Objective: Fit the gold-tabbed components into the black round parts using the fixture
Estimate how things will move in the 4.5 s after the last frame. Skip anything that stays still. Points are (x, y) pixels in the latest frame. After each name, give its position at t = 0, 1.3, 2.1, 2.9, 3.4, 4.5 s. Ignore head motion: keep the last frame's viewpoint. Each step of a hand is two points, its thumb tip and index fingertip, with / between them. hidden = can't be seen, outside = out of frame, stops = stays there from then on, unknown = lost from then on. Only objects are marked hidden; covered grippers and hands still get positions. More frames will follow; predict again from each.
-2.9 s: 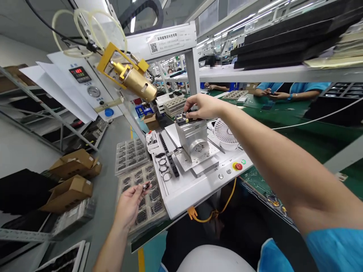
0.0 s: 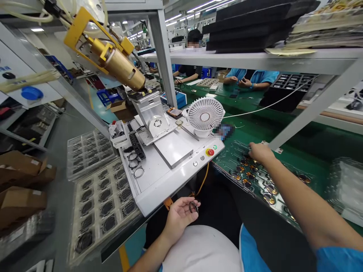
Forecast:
black round watch case: (193, 207) (189, 216) (199, 224) (193, 218) (187, 211) (188, 211)
round gold-tabbed component: (250, 153) (195, 195) (196, 189) (198, 197) (188, 210) (188, 211)
left hand: (197, 214)/(193, 201) (188, 223)/(192, 196) (207, 243)/(198, 197) (198, 235)/(190, 199) (191, 228)/(183, 200) (192, 226)/(183, 201)
right hand: (247, 145)/(247, 146) (188, 147)/(194, 147) (197, 188)/(194, 189) (196, 198)/(200, 199) (186, 212)/(196, 206) (182, 210)/(192, 209)

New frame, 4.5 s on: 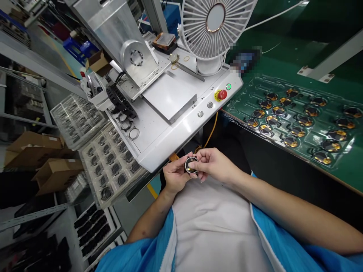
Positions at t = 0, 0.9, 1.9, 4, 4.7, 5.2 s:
black round watch case: (192, 165) (182, 159) (187, 157) hidden hidden hidden
black round watch case: hidden hidden hidden (103, 189) outside (122, 7)
round gold-tabbed component: (192, 165) (182, 159) (187, 157) hidden hidden hidden
left hand: (198, 177)/(186, 157) (192, 167)/(178, 147) (191, 162)/(184, 147) (91, 198)/(92, 209) outside (130, 10)/outside
right hand: (185, 166)/(197, 163) (186, 99)/(197, 102) (188, 157)/(193, 161) outside outside (229, 87)/(230, 80)

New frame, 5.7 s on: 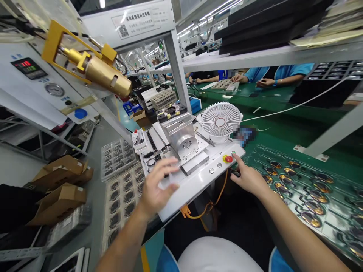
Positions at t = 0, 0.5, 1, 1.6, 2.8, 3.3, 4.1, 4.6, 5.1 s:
black round watch case: (235, 173) (218, 215) (210, 213) (214, 219) (206, 222) (213, 229) (216, 234) (202, 215) (204, 219)
round gold-tabbed component: hidden hidden (270, 165) (256, 171) (209, 200) (206, 197) (215, 200) (207, 215) (205, 219)
left hand: (180, 184)/(182, 170) (218, 225)/(218, 207) (215, 220)/(210, 205) (219, 229)/(214, 209) (208, 232)/(206, 201) (220, 244)/(205, 201) (222, 251)/(220, 217) (205, 230)/(199, 205) (207, 236)/(199, 207)
right hand: (232, 172)/(233, 153) (217, 239)/(216, 203) (263, 165)/(264, 166) (255, 171)/(252, 162) (208, 154)/(212, 155) (205, 198)/(205, 192) (212, 205)/(214, 202) (205, 215)/(213, 216) (203, 220)/(212, 214)

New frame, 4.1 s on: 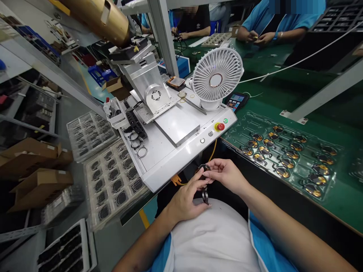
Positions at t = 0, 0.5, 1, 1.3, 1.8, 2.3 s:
black round watch case: (205, 196) (192, 184) (194, 187) (195, 187) (195, 185) (184, 177)
round gold-tabbed component: (204, 168) (198, 183) (195, 187) (195, 187) (195, 185) (184, 177)
left hand: (210, 208)/(209, 182) (196, 196)/(188, 175) (197, 201)/(188, 177) (199, 202)/(189, 177) (200, 198)/(189, 177) (187, 184)/(179, 169)
right hand: (202, 173)/(203, 170) (196, 184)/(203, 183) (193, 189)/(202, 181) (195, 187)/(202, 180) (188, 186)/(199, 185) (179, 178)/(189, 172)

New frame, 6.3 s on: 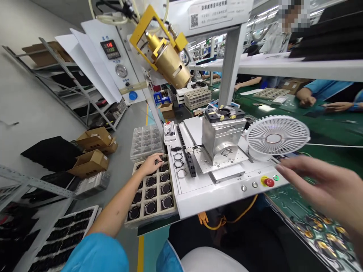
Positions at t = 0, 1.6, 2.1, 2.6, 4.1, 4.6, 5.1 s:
black round watch case: (225, 112) (256, 186) (239, 203) (229, 223) (226, 238) (216, 234) (236, 251)
black round watch case: (162, 158) (207, 100) (207, 100) (207, 100) (207, 100) (207, 100) hidden
round gold-tabbed component: hidden hidden (323, 228) (313, 214) (242, 213) (228, 210) (243, 209)
left hand: (165, 162)/(162, 164) (224, 126)/(218, 107) (236, 216)/(232, 202) (246, 235)/(240, 217) (233, 245)/(238, 217) (224, 248)/(223, 208) outside/(245, 222)

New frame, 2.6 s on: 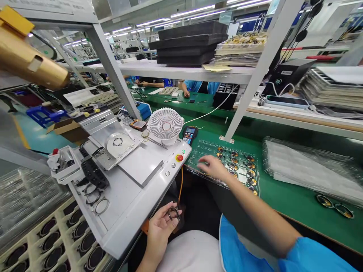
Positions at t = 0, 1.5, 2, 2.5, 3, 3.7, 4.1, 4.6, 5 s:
black round watch case: (173, 214) (172, 230) (165, 236) (183, 232) (179, 232) (166, 226) (166, 229) (166, 229) (167, 225)
round gold-tabbed component: (203, 166) (166, 204) (156, 212) (167, 199) (171, 203) (163, 226) (163, 229) (163, 228) (164, 224)
left hand: (176, 217)/(172, 204) (165, 242)/(169, 208) (160, 253)/(157, 211) (187, 246)/(173, 208) (182, 244)/(177, 216) (168, 241)/(158, 215) (169, 245)/(157, 218) (170, 246)/(158, 217) (172, 238)/(159, 217)
right hand: (197, 167)/(199, 164) (171, 209)/(176, 212) (160, 161)/(167, 158) (164, 202)/(163, 196) (166, 210)/(169, 206) (159, 229)/(170, 219) (161, 231)/(169, 217) (158, 229)/(169, 214) (157, 225)/(172, 221)

